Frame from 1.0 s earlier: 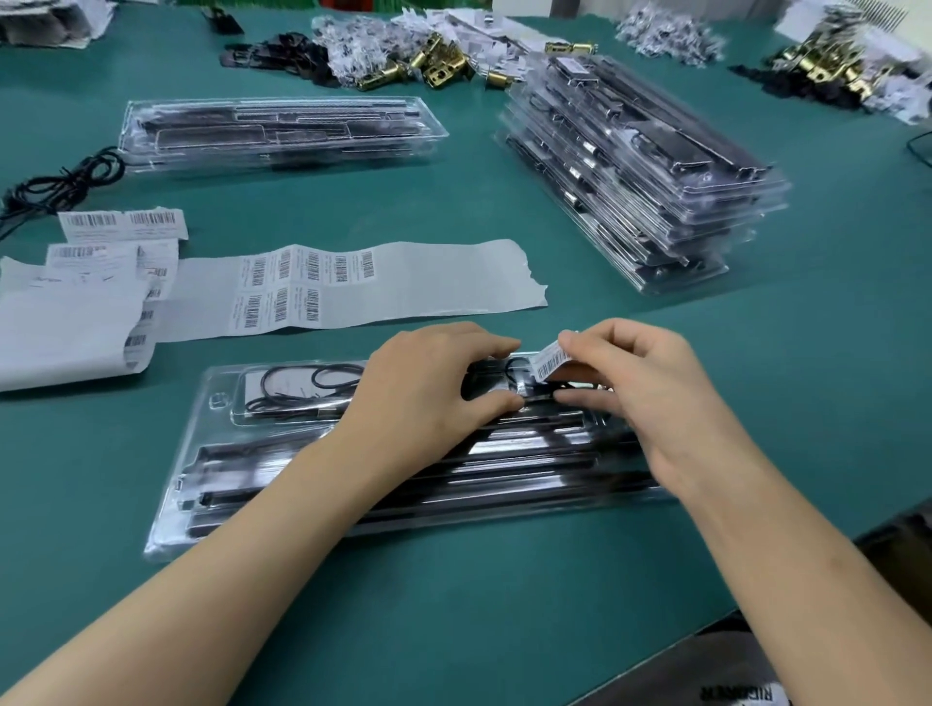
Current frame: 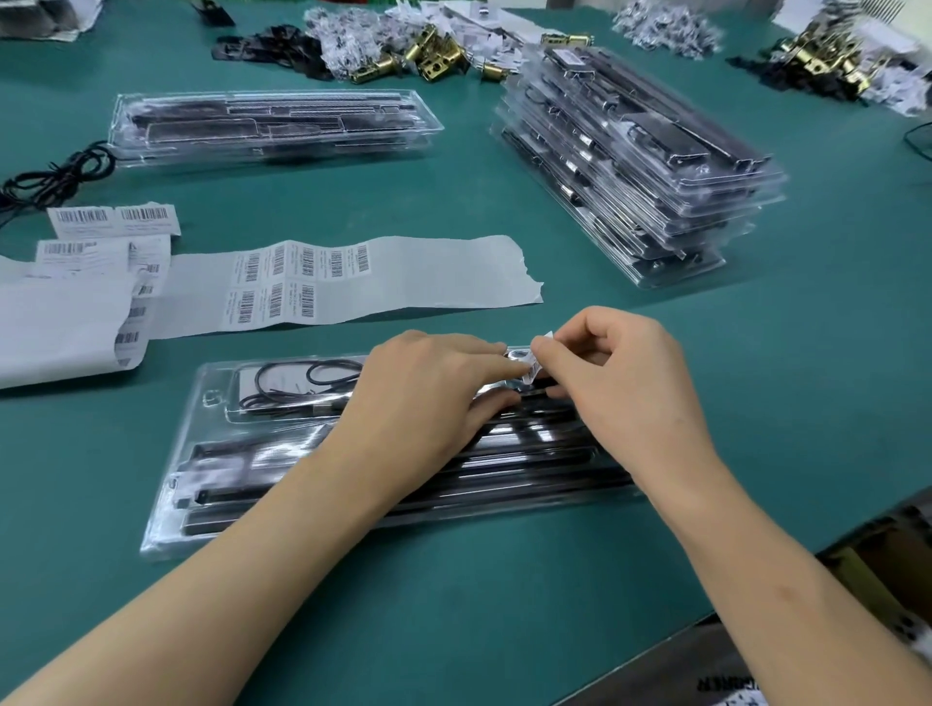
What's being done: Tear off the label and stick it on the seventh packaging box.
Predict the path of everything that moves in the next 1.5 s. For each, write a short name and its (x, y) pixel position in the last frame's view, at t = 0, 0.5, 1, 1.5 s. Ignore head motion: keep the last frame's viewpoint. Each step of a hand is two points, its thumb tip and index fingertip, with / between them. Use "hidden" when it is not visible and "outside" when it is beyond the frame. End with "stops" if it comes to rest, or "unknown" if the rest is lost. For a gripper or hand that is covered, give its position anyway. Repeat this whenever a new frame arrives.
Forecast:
left hand: (517, 388)/(530, 366) (514, 385)/(512, 375) (501, 378)/(505, 390) (507, 381)/(543, 368)
right hand: (540, 338)/(547, 359) (543, 341)/(551, 361) (571, 349)/(583, 377) (550, 386)/(552, 360)

